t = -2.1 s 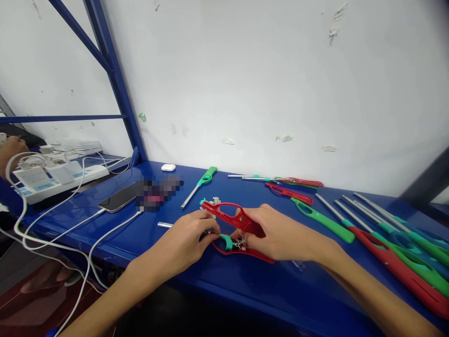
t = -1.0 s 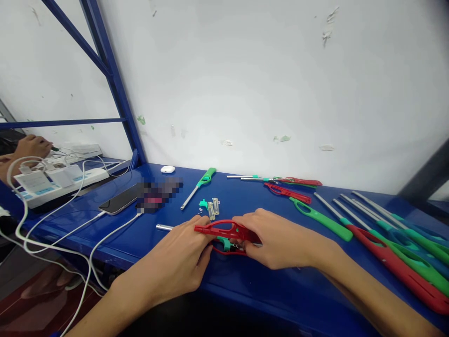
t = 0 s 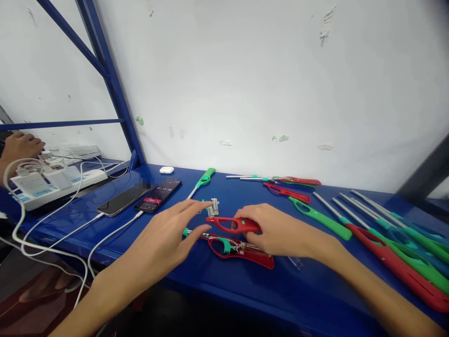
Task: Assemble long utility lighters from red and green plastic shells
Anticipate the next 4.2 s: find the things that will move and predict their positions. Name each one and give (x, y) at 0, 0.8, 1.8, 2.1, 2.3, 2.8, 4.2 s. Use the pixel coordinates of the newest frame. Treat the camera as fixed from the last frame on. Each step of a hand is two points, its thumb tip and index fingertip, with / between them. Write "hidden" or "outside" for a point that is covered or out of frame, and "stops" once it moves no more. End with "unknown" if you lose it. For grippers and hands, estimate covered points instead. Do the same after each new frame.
red plastic shell half: (239, 226) (236, 243) (237, 247) (239, 236) (237, 225) (233, 218) (231, 213)
red lighter body with metal tube: (223, 246) (218, 245) (220, 248) (222, 238) (221, 228) (217, 222) (216, 214)
left hand: (206, 223)/(211, 210) (205, 233)/(211, 235) (204, 236)/(212, 245) (207, 231)/(214, 233) (209, 226)/(216, 224) (208, 225)/(214, 217) (206, 217)/(215, 209)
right hand: (251, 234)/(244, 236) (237, 271)/(230, 242) (239, 264)/(234, 245) (239, 246)/(237, 232) (237, 238)/(244, 232) (234, 226)/(236, 229) (230, 224)/(229, 214)

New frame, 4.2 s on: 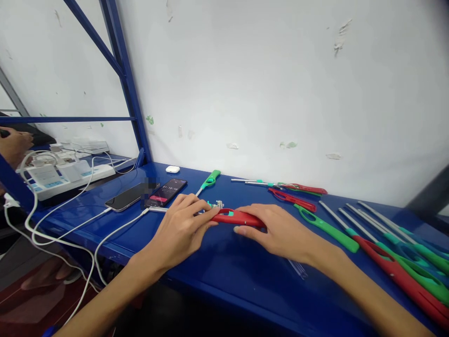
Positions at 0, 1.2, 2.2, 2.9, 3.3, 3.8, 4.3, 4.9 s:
red plastic shell half: (239, 216) (236, 223) (235, 216) (233, 222) (233, 225) (232, 238) (232, 232) (234, 236)
red lighter body with metal tube: (223, 216) (226, 224) (221, 215) (220, 222) (220, 225) (226, 236) (226, 230) (229, 234)
left hand: (214, 218)/(223, 211) (218, 222)/(228, 223) (194, 217)/(198, 202) (209, 223)/(213, 217) (210, 223)/(211, 226) (223, 238)/(220, 240) (215, 240)/(216, 220) (222, 236)/(220, 238)
right hand: (237, 228)/(236, 217) (238, 230)/(232, 220) (240, 223)/(243, 221) (238, 229)/(237, 222) (234, 234)/(235, 224) (239, 237)/(238, 241) (236, 235)/(240, 237) (246, 233)/(241, 239)

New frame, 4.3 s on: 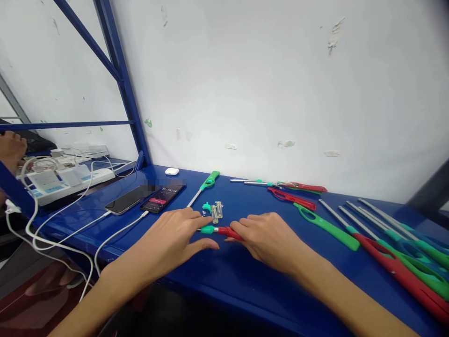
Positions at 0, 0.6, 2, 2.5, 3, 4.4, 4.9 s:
red plastic shell half: (232, 233) (234, 237) (244, 247) (244, 251) (244, 251) (243, 248) (237, 249)
red lighter body with metal tube: (225, 231) (229, 235) (222, 246) stops
small clear-handled screwdriver: (296, 270) (296, 270) (296, 270) (296, 270) (296, 270) (286, 252) (262, 203)
left hand: (214, 241)/(215, 221) (221, 237)/(219, 239) (210, 245)/(213, 245) (200, 214)/(203, 215) (199, 212)/(200, 219) (241, 243)/(245, 248) (232, 229)/(240, 231)
right hand: (236, 235)/(239, 237) (245, 233)/(241, 239) (258, 199)/(268, 211) (263, 205)/(275, 216) (266, 223)/(272, 230) (275, 235)/(283, 244) (261, 203)/(260, 207)

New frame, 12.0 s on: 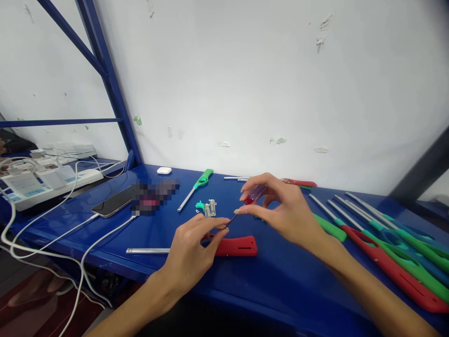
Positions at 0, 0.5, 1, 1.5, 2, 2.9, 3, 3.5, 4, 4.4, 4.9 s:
red plastic shell half: (230, 246) (230, 246) (230, 246) (230, 246) (238, 245) (236, 246) (236, 246) (228, 254) (223, 252) stops
red lighter body with metal tube: (208, 243) (208, 243) (208, 243) (208, 243) (197, 249) (196, 248) (196, 248) (183, 248) (181, 249) stops
small clear-handled screwdriver: (248, 201) (245, 205) (245, 205) (247, 206) (255, 213) (256, 214) (258, 215) (247, 222) (244, 222) stops
left hand: (223, 228)/(230, 222) (224, 231)/(231, 225) (224, 232)/(231, 228) (229, 234)/(237, 225) (252, 239)/(257, 239) (247, 238)/(257, 235) (246, 238)/(257, 235) (238, 255)/(246, 253) (236, 247)/(239, 253) stops
right hand: (238, 208)/(244, 194) (237, 211)/(234, 200) (242, 204)/(234, 196) (243, 203)/(238, 192) (246, 204)/(240, 203) (246, 205)/(244, 206) (246, 205)/(246, 206) (242, 209)/(240, 213) (238, 217)/(238, 213) stops

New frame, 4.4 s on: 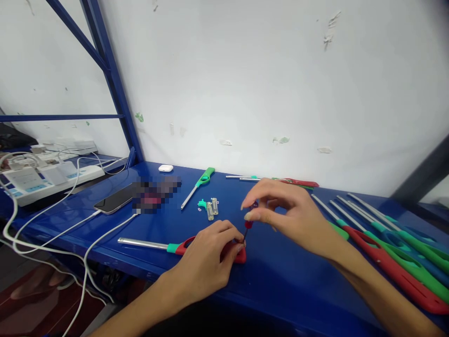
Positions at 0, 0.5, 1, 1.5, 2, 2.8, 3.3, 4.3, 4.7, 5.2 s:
right hand: (245, 211)/(241, 209) (245, 214)/(242, 211) (252, 208)/(242, 204) (249, 210)/(239, 206) (246, 211)/(238, 208) (248, 207)/(233, 205) (245, 217)/(240, 213) (245, 213)/(246, 206) (251, 206)/(249, 199) (246, 214)/(240, 213)

